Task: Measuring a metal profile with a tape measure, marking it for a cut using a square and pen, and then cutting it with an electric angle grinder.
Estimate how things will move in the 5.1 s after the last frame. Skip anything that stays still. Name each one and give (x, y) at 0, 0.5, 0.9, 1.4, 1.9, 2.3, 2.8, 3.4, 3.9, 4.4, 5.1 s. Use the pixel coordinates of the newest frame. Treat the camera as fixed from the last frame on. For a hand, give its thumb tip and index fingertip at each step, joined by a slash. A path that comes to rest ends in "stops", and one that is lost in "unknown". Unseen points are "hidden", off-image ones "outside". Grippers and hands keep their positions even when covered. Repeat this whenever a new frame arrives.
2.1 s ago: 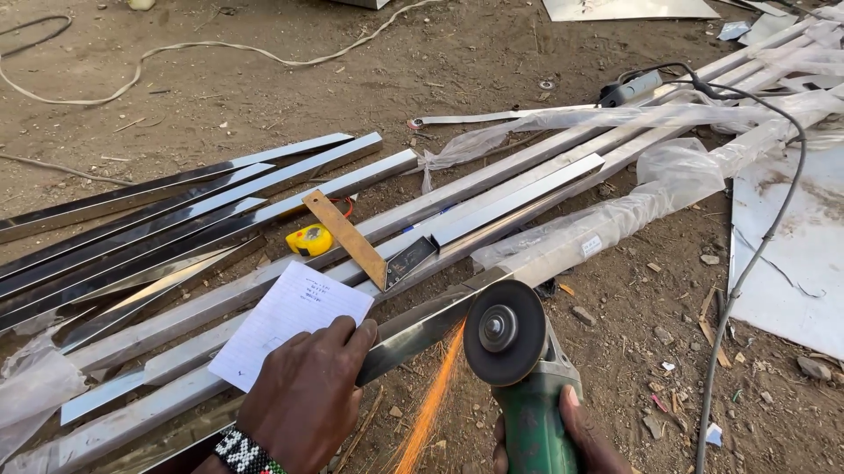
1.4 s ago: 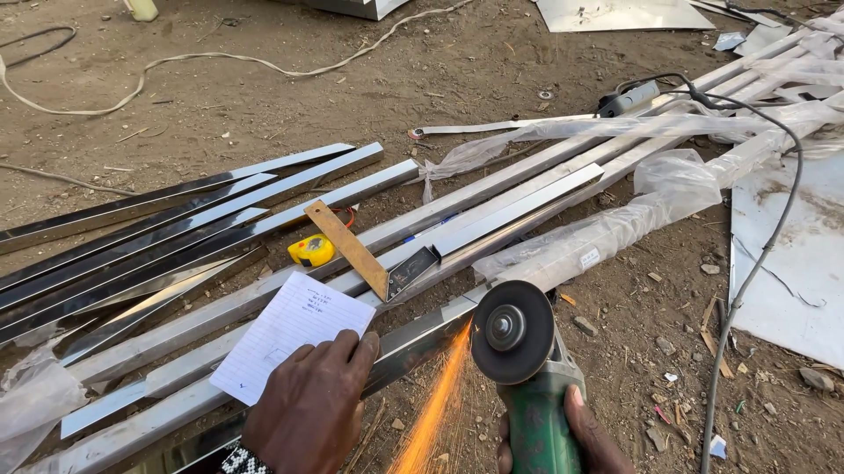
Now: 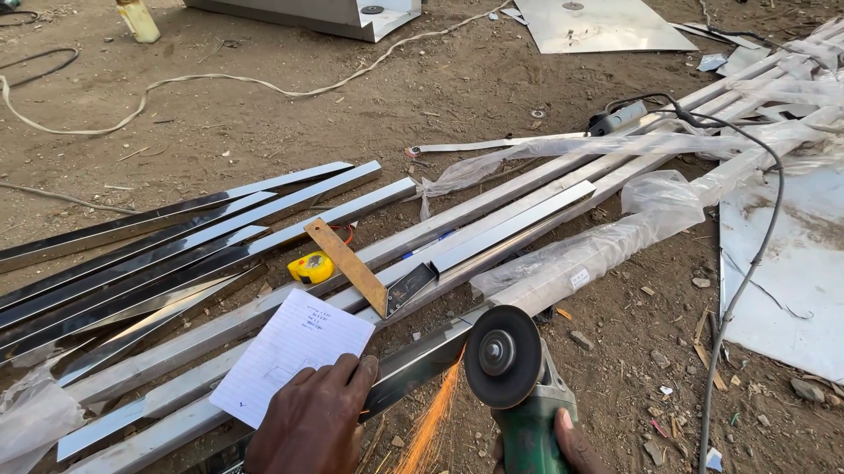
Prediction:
green angle grinder: (526, 406) (520, 416) (561, 401) (610, 389) (597, 395) (589, 400) (577, 392) (565, 380) (561, 378) (552, 371) (586, 385)
shiny square metal tube: (396, 373) (399, 373) (398, 399) (436, 408) (433, 409) (437, 414) (435, 416) (441, 414) (444, 414) (448, 408) (431, 411)
long plastic-wrapped metal tube: (646, 226) (651, 226) (639, 233) (634, 248) (627, 248) (625, 251) (621, 249) (621, 247) (624, 243) (632, 239) (645, 242)
left hand: (351, 426)/(375, 359) (354, 431)/(377, 364) (371, 460)/(377, 393) (438, 459)/(422, 414) (429, 439)/(419, 405) (429, 442)/(422, 403) (426, 442)/(422, 407) (424, 446)/(426, 410) (442, 445)/(429, 411) (432, 421)/(431, 414) (433, 427)/(419, 409)
right hand: (565, 409)/(495, 416) (556, 415)/(497, 427) (593, 389)/(534, 416) (622, 368)/(596, 374) (577, 359)/(582, 340) (565, 367)/(575, 349) (555, 363)/(553, 360) (547, 352)/(562, 340) (544, 352)/(541, 359) (535, 343)/(533, 347) (575, 358)/(563, 355)

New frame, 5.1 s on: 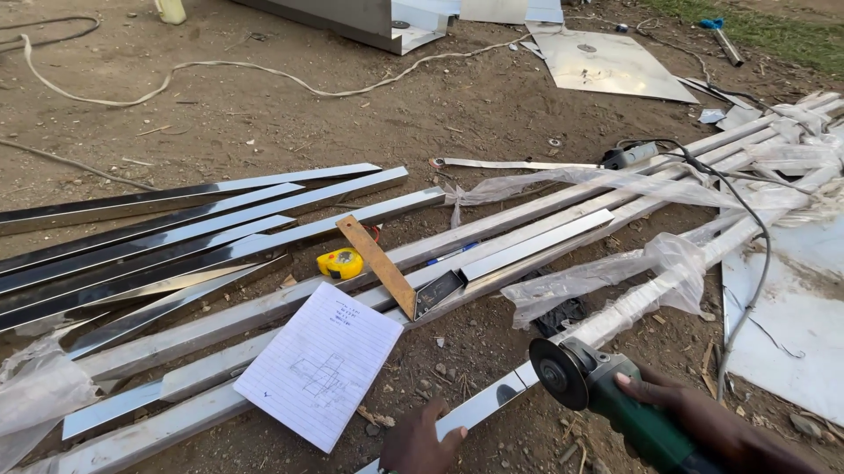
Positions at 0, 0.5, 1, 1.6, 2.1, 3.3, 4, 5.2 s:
green angle grinder: (628, 402) (678, 432) (638, 381) (615, 371) (606, 362) (572, 360) (564, 360) (579, 361)
shiny square metal tube: (459, 419) (463, 417) outside outside outside outside outside outside
long plastic-wrapped metal tube: (686, 270) (713, 269) (682, 278) (662, 299) (659, 305) hidden hidden hidden
left hand: (461, 435)/(446, 416) (457, 445)/(448, 416) (456, 451)/(438, 417) (449, 451)/(439, 420) (438, 455)/(440, 429) (445, 457)/(442, 427) (457, 456)/(447, 437) (447, 454)/(446, 437)
right hand: (621, 375)/(602, 372) (662, 401)/(658, 376) (609, 361)/(593, 359) (589, 359)/(569, 345) (580, 355)/(560, 349) (547, 349)/(540, 359) (525, 364)/(522, 363) (553, 352)/(544, 357)

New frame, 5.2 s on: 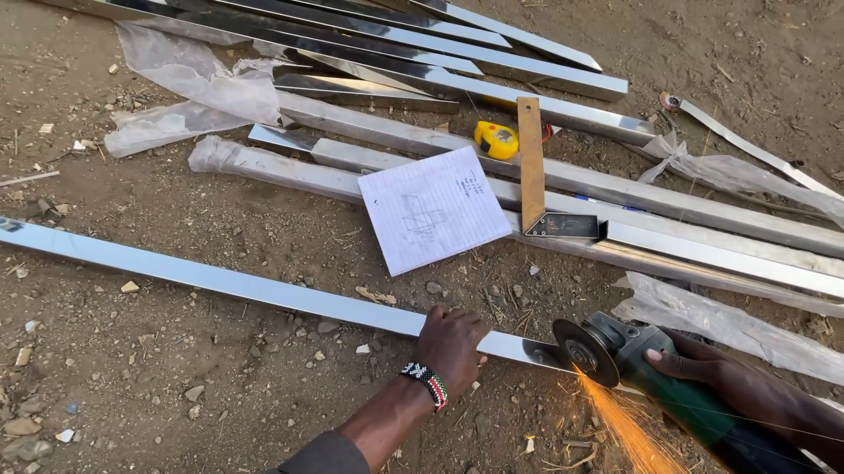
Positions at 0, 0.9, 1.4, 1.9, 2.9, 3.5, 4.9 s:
green angle grinder: (670, 382) (699, 427) outside outside (632, 468) (629, 466) (637, 449)
shiny square metal tube: (343, 307) (364, 325) (391, 331) (500, 352) (535, 340) (536, 339) (549, 332)
long plastic-wrapped metal tube: hidden (812, 424) outside outside outside outside outside
left hand: (477, 350)/(485, 339) (485, 369)/(487, 342) (455, 364)/(470, 328) (477, 361)/(497, 336) (493, 339)/(521, 332) (493, 341)/(526, 331) (501, 343)/(525, 325)
right hand: (649, 353)/(633, 352) (720, 389)/(667, 394) outside outside (645, 462)/(660, 444) (652, 467)/(664, 449) (676, 469)/(682, 448)

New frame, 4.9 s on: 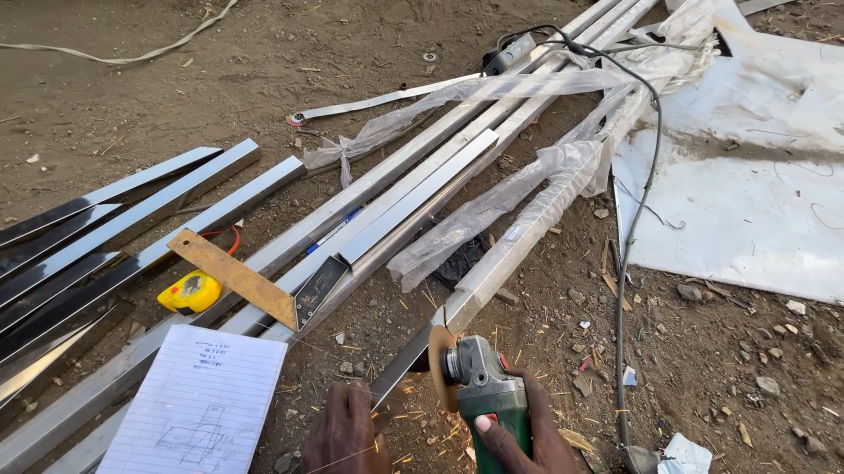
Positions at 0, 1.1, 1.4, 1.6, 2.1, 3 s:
green angle grinder: (492, 408) (482, 413) (481, 410) (497, 421) (511, 438) (561, 455)
shiny square metal tube: (389, 379) (385, 404) (383, 410) (366, 407) (355, 416) (349, 426)
long plastic-wrapped metal tube: (570, 182) (565, 191) (566, 190) (567, 206) stops
left hand: (373, 430)/(367, 404) (371, 441)/(365, 412) (366, 453)/(363, 418) (342, 447)/(338, 423) (359, 438)/(342, 440) (340, 430)/(340, 420)
right hand: (513, 398)/(511, 364) (508, 396)/(505, 367) (509, 385)/(504, 359) (522, 392)/(514, 364) (534, 402)/(523, 373) (577, 429)/(526, 423)

